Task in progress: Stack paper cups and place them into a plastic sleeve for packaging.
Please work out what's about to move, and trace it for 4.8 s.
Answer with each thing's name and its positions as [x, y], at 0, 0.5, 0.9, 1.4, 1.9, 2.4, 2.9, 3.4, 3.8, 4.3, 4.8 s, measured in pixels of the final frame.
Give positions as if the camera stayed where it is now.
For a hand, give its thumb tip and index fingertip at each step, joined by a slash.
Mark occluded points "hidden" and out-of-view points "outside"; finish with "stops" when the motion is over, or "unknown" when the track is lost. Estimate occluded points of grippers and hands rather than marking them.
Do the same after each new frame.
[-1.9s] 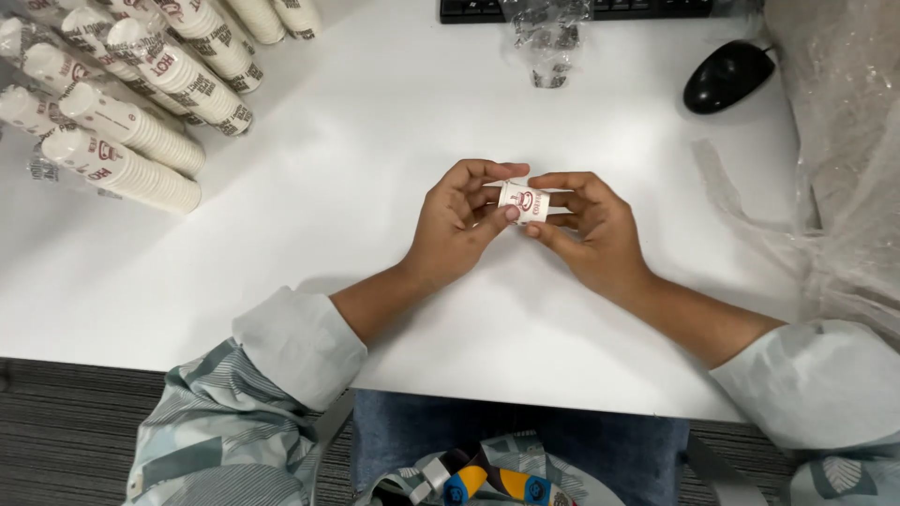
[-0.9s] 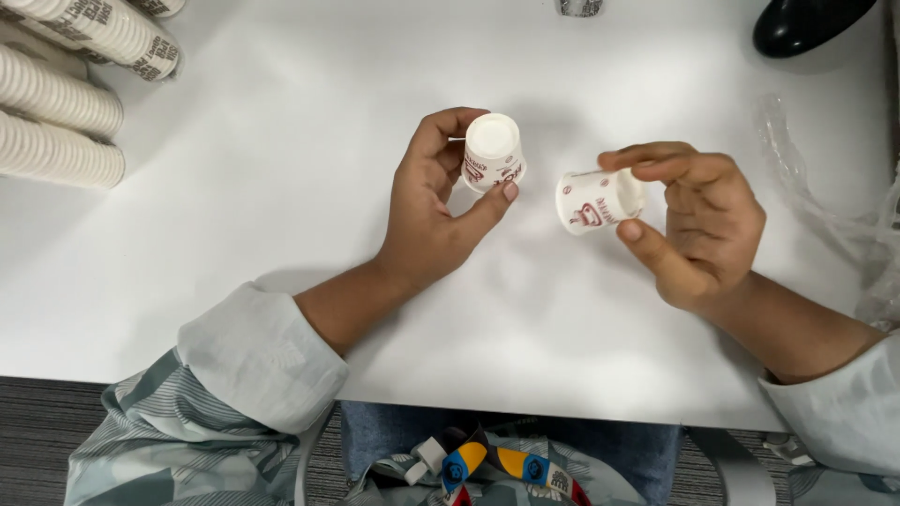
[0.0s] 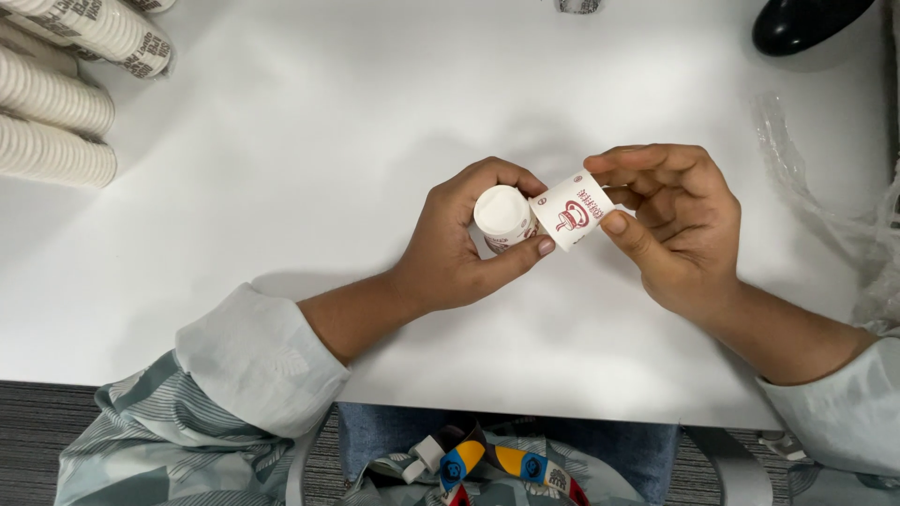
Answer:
white printed paper cup: [574, 209] [581, 222] [561, 239] [551, 224] hidden hidden hidden hidden hidden hidden hidden
white printed paper cup: [505, 218] [492, 216] [494, 195] [509, 191] [560, 214] [569, 218] [556, 218] [557, 219] [557, 224] [547, 226] [549, 236]
left hand: [547, 243]/[540, 198] [531, 233]/[531, 202] [506, 218]/[498, 156] [528, 214]/[527, 156] [551, 246]/[536, 144] [547, 238]/[561, 188] [536, 222]/[562, 199] [538, 226]/[558, 200] [540, 230]/[561, 209] [525, 231]/[554, 211] [539, 236]/[546, 233]
right hand: [609, 214]/[623, 162] [610, 229]/[610, 203] [571, 261]/[576, 251] [584, 247]/[603, 205] [577, 248]/[591, 189] [574, 247]/[607, 181] [560, 241]/[573, 205] [561, 241]/[575, 209] [562, 247]/[575, 218] [561, 246]/[563, 224] [563, 243]/[563, 232]

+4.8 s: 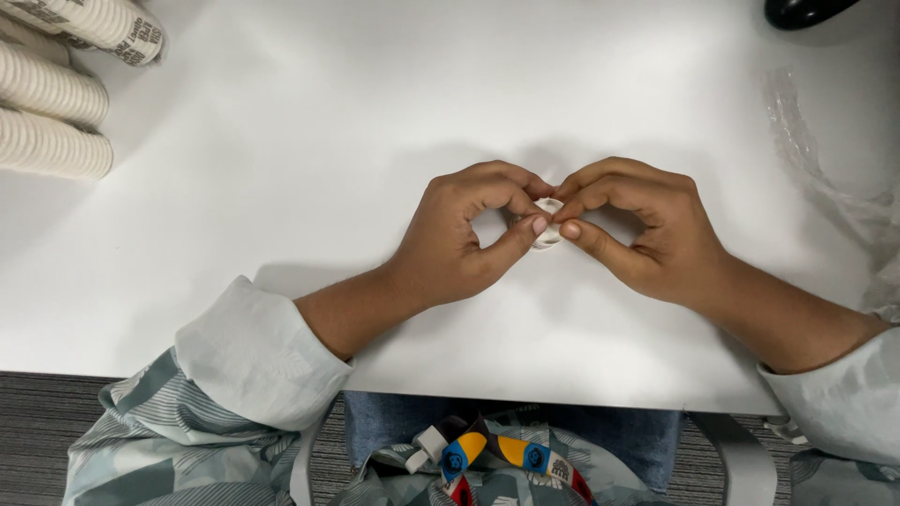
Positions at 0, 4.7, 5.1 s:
white printed paper cup: [546, 224] [532, 153] [532, 153]

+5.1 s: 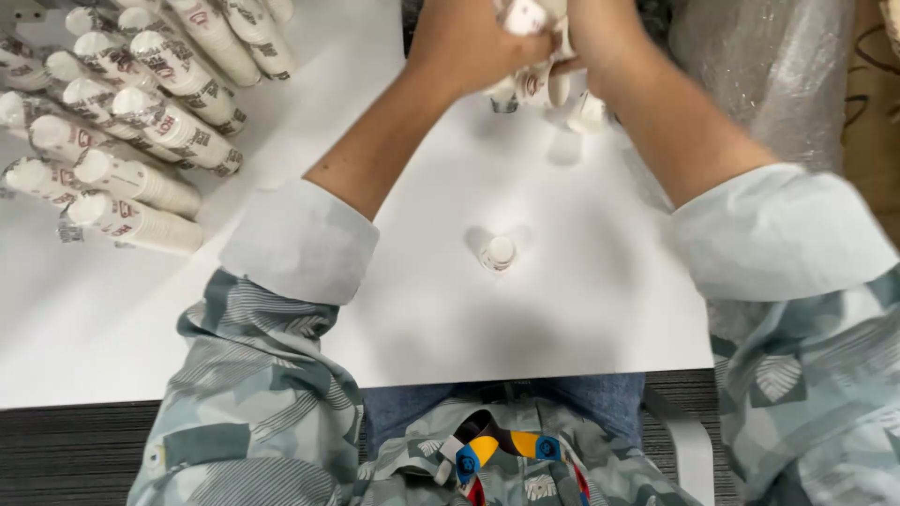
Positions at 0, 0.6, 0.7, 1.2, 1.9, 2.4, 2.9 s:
bunch of loose paper cups: [541, 56] [502, 62] [499, 58] [533, 49] stops
left hand: [547, 42]/[521, 4] [490, 112]/[454, 55] [486, 108]/[452, 56] [464, 89]/[433, 39] [471, 93]/[429, 34] [505, 40]/outside outside
right hand: outside/[515, 12] [546, 67]/[567, 20] [548, 73]/[571, 25] [604, 181]/[640, 93] [559, 197]/[554, 150] [785, 408]/[736, 324] outside

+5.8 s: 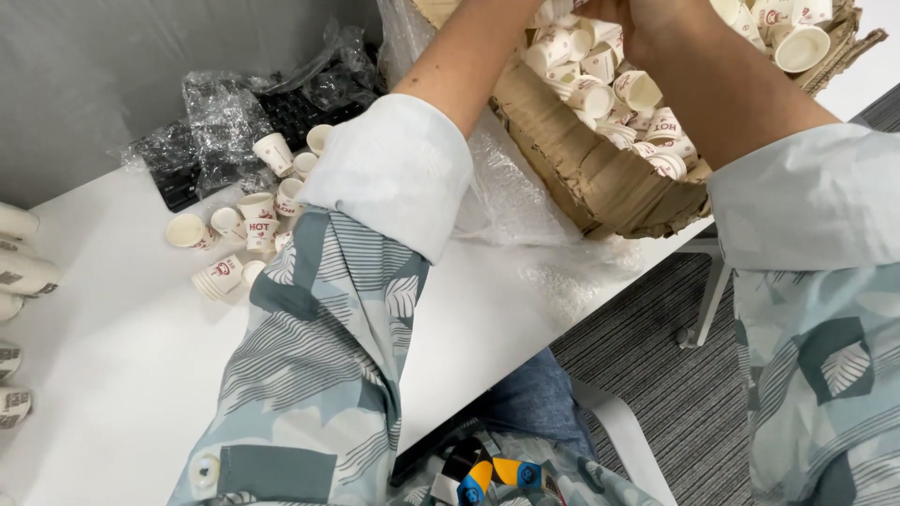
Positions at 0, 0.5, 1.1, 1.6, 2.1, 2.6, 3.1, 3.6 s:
bunch of loose paper cups: hidden hidden [194, 216] [187, 253] [214, 234] stops

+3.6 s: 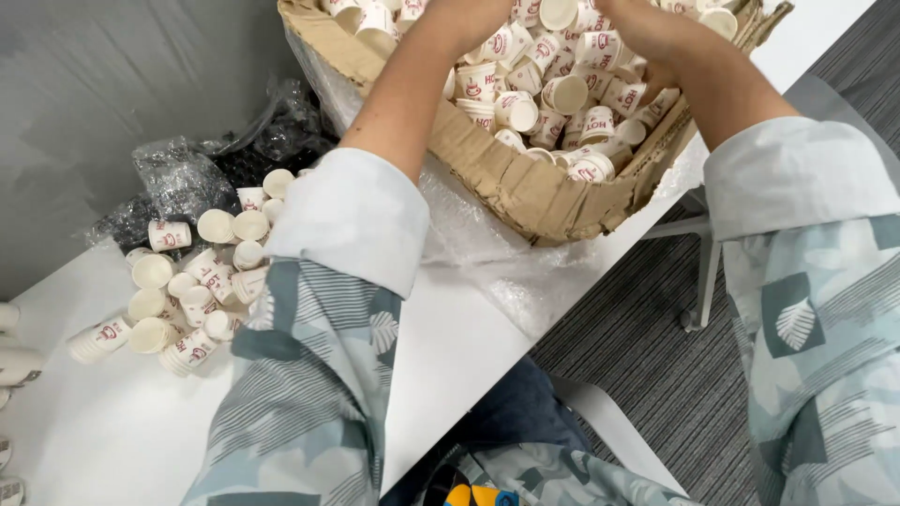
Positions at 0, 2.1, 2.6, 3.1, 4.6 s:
bunch of loose paper cups: hidden hidden hidden [247, 261] [184, 327]

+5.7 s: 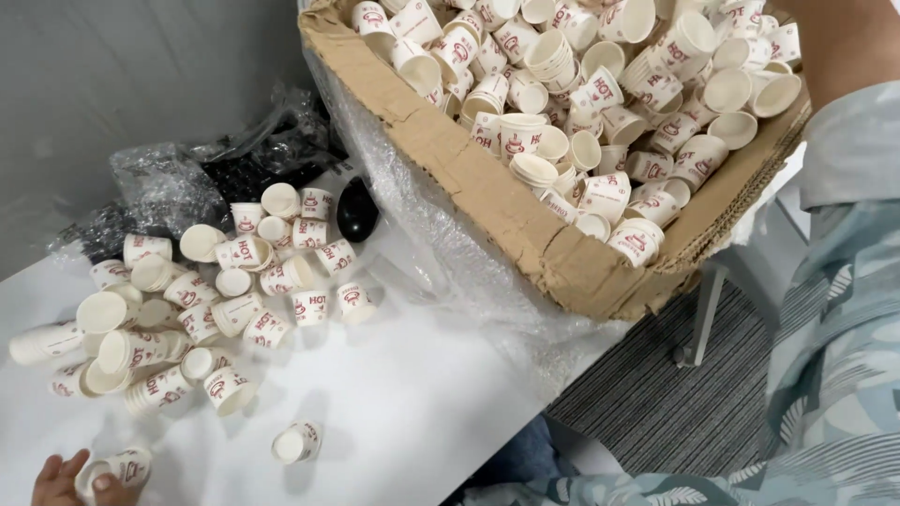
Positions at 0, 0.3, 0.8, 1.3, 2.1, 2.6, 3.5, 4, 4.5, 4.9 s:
cardboard box of cups: [591, 126] [581, 93] [549, 116] [520, 163] hidden hidden hidden hidden hidden hidden
white printed paper cup: [122, 460] [126, 455] [126, 491] [173, 449] [68, 476] stops
white printed paper cup: [266, 330] [266, 330] [266, 330] [266, 330] [266, 330] [266, 330] [266, 330] [266, 330] [274, 371] [288, 374]
right hand: [849, 119]/[835, 84] [822, 160]/[807, 129] [820, 247]/[800, 215] unknown

